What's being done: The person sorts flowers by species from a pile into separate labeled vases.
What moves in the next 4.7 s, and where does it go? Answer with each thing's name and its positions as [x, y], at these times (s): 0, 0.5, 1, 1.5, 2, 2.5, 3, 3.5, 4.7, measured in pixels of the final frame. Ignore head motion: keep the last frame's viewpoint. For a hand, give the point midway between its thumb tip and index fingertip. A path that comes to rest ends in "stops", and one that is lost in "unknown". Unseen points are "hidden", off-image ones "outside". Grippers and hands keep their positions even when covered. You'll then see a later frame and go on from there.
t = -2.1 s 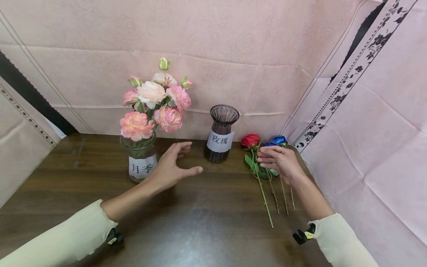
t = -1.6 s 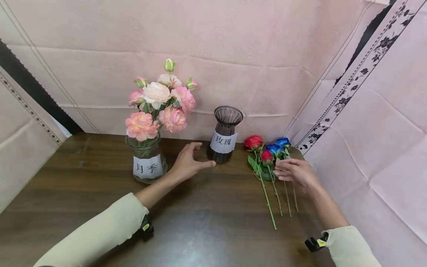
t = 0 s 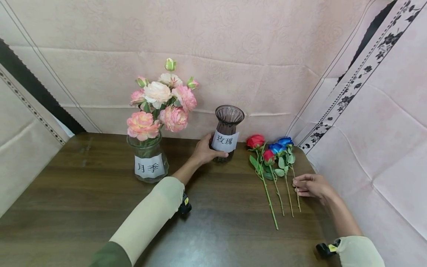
blue rose: [292, 162] [296, 156] [297, 151] [301, 146] [308, 132] [306, 119] [292, 107] [268, 97] [269, 111]
right hand: [292, 183] [290, 177] [284, 168] [277, 156] [276, 134] [273, 117] [256, 112] [241, 113] [245, 121]

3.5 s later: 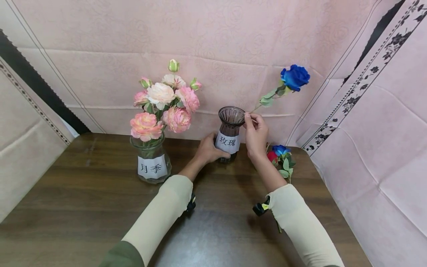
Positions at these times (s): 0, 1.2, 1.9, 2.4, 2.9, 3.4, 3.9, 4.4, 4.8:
blue rose: [272, 98] [275, 112] [260, 111] stops
right hand: [245, 114] [248, 122] [266, 143] [284, 154] [292, 172] [290, 190] [288, 190] [288, 188] [287, 186]

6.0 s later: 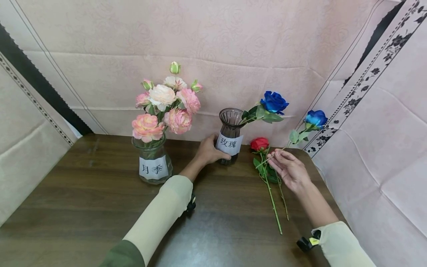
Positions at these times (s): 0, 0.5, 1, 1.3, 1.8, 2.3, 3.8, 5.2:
blue rose: [298, 136] [304, 122] [307, 119] [307, 120] [292, 113] [284, 110] [272, 109] [272, 109]
right hand: [274, 153] [270, 132] [270, 120] [269, 118] [253, 116] [249, 118] [247, 123] [280, 161]

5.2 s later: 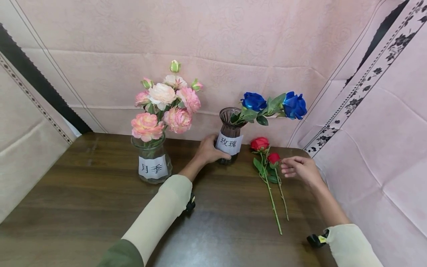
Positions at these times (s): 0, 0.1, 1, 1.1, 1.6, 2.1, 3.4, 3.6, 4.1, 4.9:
small red rose: [277, 175] [277, 175] [280, 167] [280, 166] [278, 165] [279, 162] [299, 126] [299, 122] [301, 104] [272, 101]
right hand: [280, 161] [280, 167] [281, 184] [281, 181] [278, 181] [278, 179] [281, 134] [277, 126] [270, 115] [249, 119]

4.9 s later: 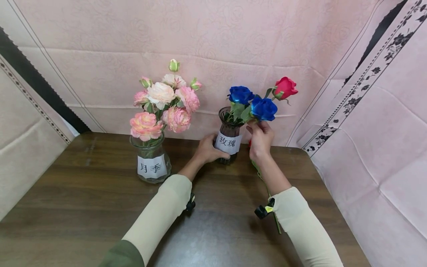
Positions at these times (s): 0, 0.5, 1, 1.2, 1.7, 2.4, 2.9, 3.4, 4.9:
large long-stemmed red rose: [260, 174] [260, 174] [260, 174] [260, 174] [260, 174] [260, 174] [265, 174] [266, 174] [285, 149]
right hand: [248, 119] [246, 122] [248, 126] [252, 129] [266, 141] [271, 172] [267, 195] [268, 194] [267, 159]

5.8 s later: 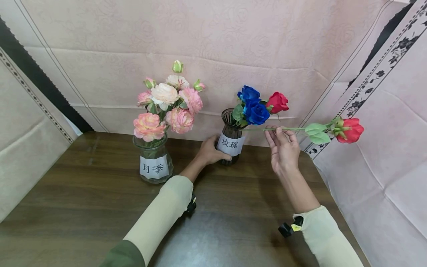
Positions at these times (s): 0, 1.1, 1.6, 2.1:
large long-stemmed red rose: [305, 129] [310, 118] [303, 114] [302, 111]
right hand: [278, 127] [279, 118] [264, 117] [262, 117]

